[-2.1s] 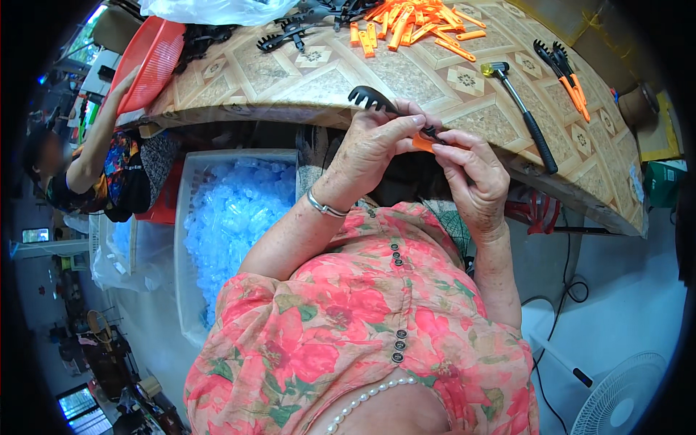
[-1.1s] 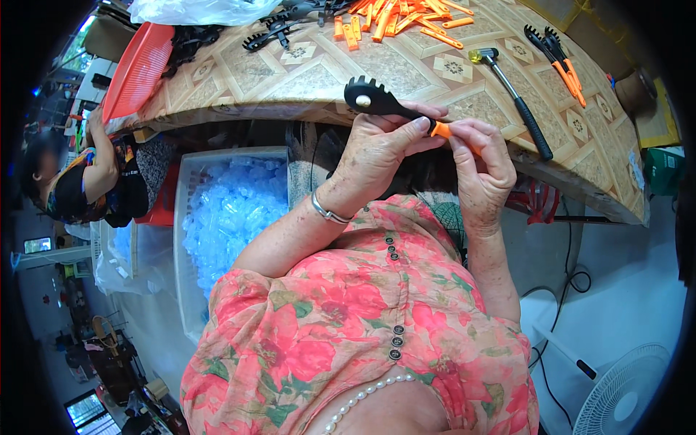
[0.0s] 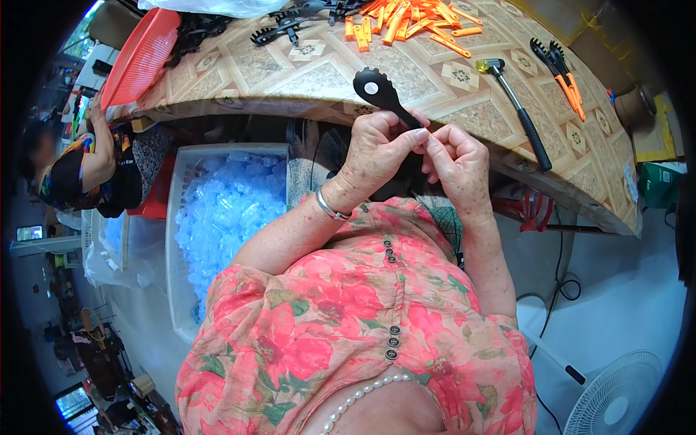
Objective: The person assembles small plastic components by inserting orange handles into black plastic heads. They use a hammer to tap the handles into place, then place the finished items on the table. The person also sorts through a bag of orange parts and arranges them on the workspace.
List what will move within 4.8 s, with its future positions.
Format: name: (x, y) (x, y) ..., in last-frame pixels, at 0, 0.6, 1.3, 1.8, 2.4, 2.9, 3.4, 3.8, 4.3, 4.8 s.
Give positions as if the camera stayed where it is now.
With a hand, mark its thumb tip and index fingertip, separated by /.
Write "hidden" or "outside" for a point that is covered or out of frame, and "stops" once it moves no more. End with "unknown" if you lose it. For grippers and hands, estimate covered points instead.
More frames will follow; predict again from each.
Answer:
black pasta spoon head: (385, 96) (373, 87) (377, 89) (379, 119) (392, 170) (395, 169) (364, 166) (394, 83) (382, 88) (344, 91)
orange plastic handle piece: (442, 138) (431, 133) (430, 128) (445, 142) (435, 132) (421, 119) (422, 149) (428, 130) (415, 130) (393, 122)
left hand: (424, 134)/(424, 124) (412, 120)/(415, 111) (400, 103)/(416, 112) (388, 123)/(409, 122) (403, 164)/(418, 177) (414, 133)/(427, 151) (409, 144)/(403, 169) (398, 126)/(410, 118) (402, 130)/(398, 127) (384, 109)/(392, 105)
right hand: (424, 137)/(424, 147) (423, 134)/(419, 135) (434, 131)/(423, 134) (450, 142)/(442, 147) (438, 129)/(438, 126) (428, 116)/(424, 109) (431, 147)/(424, 141) (425, 133)/(420, 127) (410, 133)/(406, 134) (405, 125)/(403, 109)

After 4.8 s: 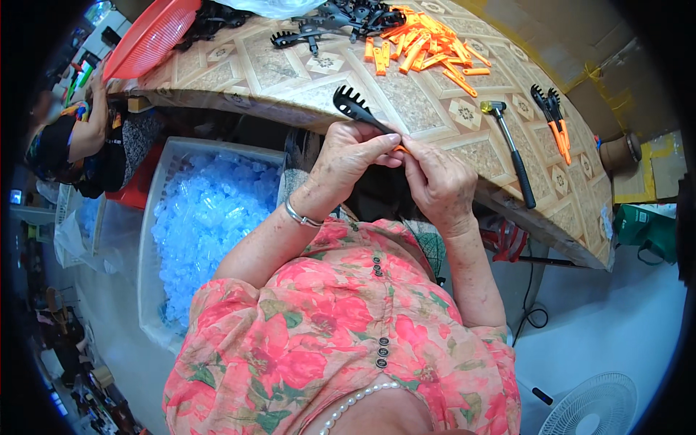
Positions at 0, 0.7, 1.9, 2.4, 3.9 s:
black pasta spoon head: (360, 112) (342, 109) (378, 127) (369, 137) (392, 122)
orange plastic handle piece: hidden (451, 106) (431, 163) (427, 169) (426, 173)
left hand: (396, 136)/(402, 133) (378, 131)/(388, 120) (413, 159)/(422, 147) (416, 168)/(417, 151) (420, 172)/(426, 166)
right hand: (412, 154)/(413, 139) (468, 117)/(462, 106) (436, 175)/(442, 156) (427, 181)/(434, 157) (430, 179)/(416, 187)

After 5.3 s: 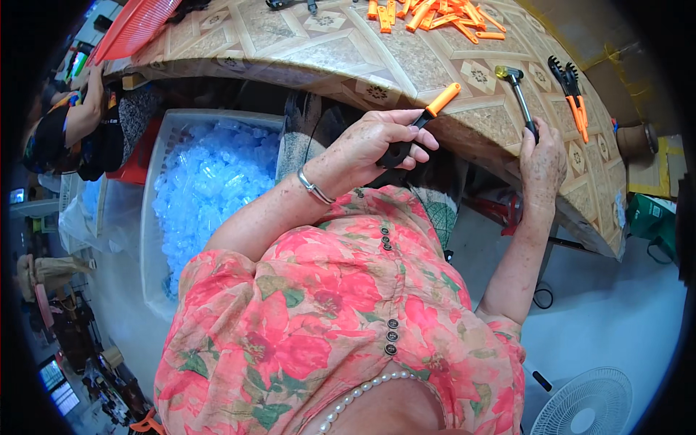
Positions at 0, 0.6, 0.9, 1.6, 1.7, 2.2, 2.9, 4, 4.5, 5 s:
black pasta spoon head: (400, 147) (400, 141) (399, 138) (397, 138) (398, 137) (398, 130) hidden (512, 41) (574, 68) (569, 74)
orange plastic handle piece: (443, 99) (443, 94) (439, 96) (437, 96) (436, 98) (439, 87) (440, 87) (537, 97) (588, 103) (576, 108)
small yellow-tipped hammer: (529, 121) (483, 158) (482, 152) (486, 146) (481, 147) (512, 146) (483, 139) (520, 99) stops
left hand: (416, 127)/(429, 116) (418, 121)/(427, 113) (416, 118)/(426, 112) (414, 117)/(423, 111) (415, 116)/(423, 111) (411, 118)/(417, 104) (392, 107)/(414, 86) (410, 79)/(449, 129) (399, 93)/(427, 119) (349, 48)/(363, 42)
right hand: (526, 129)/(534, 118) (491, 168)/(487, 142) (489, 163)/(485, 136) (486, 157)/(484, 130) (487, 156)/(485, 130) (508, 156)/(509, 136) (490, 149)/(493, 124) (528, 108)/(534, 98) (584, 106)/(589, 106) (567, 108)/(578, 104)

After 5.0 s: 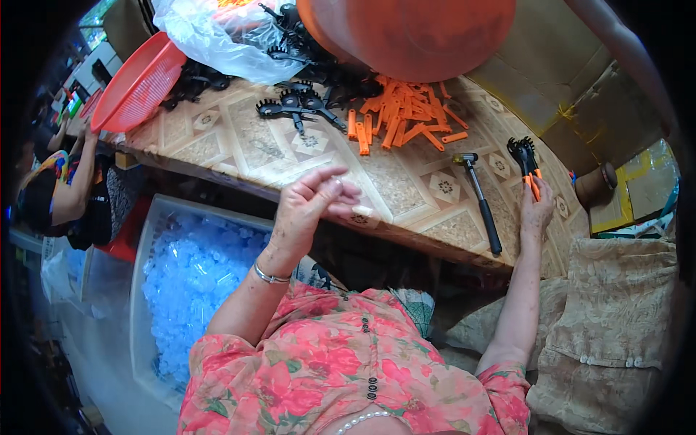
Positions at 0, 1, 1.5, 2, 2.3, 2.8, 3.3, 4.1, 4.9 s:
black pasta spoon head: (526, 156) (524, 151) (523, 154) (529, 161) (548, 180) (551, 187) stops
orange plastic handle piece: (534, 186) (534, 179) (535, 176) (537, 182) (554, 201) (558, 228) stops
pair of black and orange pasta spoons: (529, 176) (529, 168) (528, 173) (534, 178) (551, 199) (543, 203) stops
black pasta spoon head: hidden hidden (411, 151) (411, 151) (411, 151) (411, 151) (411, 210) (364, 201) (372, 197)
orange plastic handle piece: hidden hidden hidden hidden hidden hidden hidden (441, 161) (457, 174)
left hand: (338, 181)/(348, 170) (327, 164)/(320, 136) (360, 179)/(355, 126) (361, 184)/(355, 137) (364, 183)/(359, 139) (389, 195)/(389, 155) (379, 206)/(381, 183) (366, 213)/(376, 213) (382, 214)/(387, 216)
right hand: (526, 185)/(536, 177) (504, 177)/(529, 160) (518, 177)/(544, 166) (533, 190)/(541, 177) (548, 206)/(559, 192) (417, 176)/(426, 158) (435, 222)/(433, 216) (432, 175)/(430, 165) (451, 170)/(455, 149)

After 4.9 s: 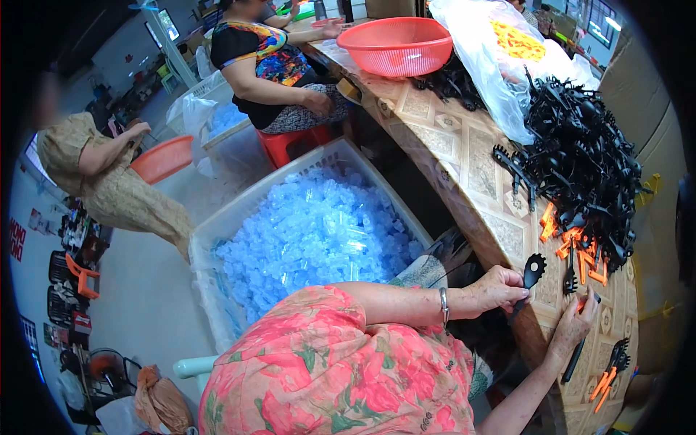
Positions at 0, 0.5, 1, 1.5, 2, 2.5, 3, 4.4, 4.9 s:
black pasta spoon head: (532, 276) (566, 286) (549, 269) (540, 266) (546, 272) (551, 277) (554, 280) (546, 314) (541, 295)
orange plastic handle piece: (581, 307) (580, 317) (562, 328) (539, 332) (537, 329) (543, 334) (541, 336) (534, 338) (539, 320)
left hand: (528, 293)/(529, 298) (556, 307)/(555, 307) (543, 289)/(541, 291) (539, 286)/(539, 286) (536, 288)/(538, 288) (543, 298)/(537, 305) (543, 302)/(542, 301) (530, 335)/(529, 333) (533, 322)/(543, 318)
right hand: (579, 300)/(592, 286) (573, 302)/(573, 287) (551, 307)/(549, 295) (531, 313)/(528, 303) (526, 310)/(515, 314) (529, 316)/(521, 320) (530, 315)/(526, 325) (562, 342)/(546, 304) (540, 328)/(545, 313)

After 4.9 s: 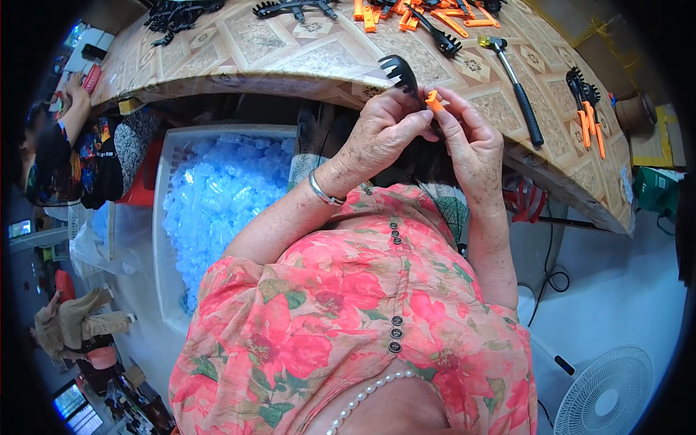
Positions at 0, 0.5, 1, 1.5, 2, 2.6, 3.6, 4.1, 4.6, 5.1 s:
black pasta spoon head: (405, 78) (392, 79) (395, 85) (394, 93) (401, 135) hidden hidden hidden (370, 137) (369, 135)
orange plastic handle piece: (435, 103) (440, 121) (439, 125) (442, 128) (459, 162) (447, 165) (399, 75) (400, 73) (399, 70) (393, 63)
orange plastic handle piece: hidden hidden hidden hidden hidden hidden (450, 22) (457, 35) (468, 39) (477, 33)
left hand: (427, 111)/(437, 98) (415, 102)/(429, 96) (428, 115)/(438, 109) (438, 135)/(438, 117) (413, 132)/(443, 135) (426, 173)/(408, 164) (383, 99)/(385, 118) (385, 96)/(391, 117) (386, 95)/(395, 117) (381, 90)/(395, 112)
right hand: (444, 110)/(437, 92) (445, 125)/(442, 113) (440, 128)/(439, 118) (440, 133)/(441, 129) (462, 163)/(469, 166) (438, 166)/(448, 164) (464, 31)/(462, 23) (470, 42)/(471, 42) (484, 49)/(484, 50) (494, 50)/(496, 52)

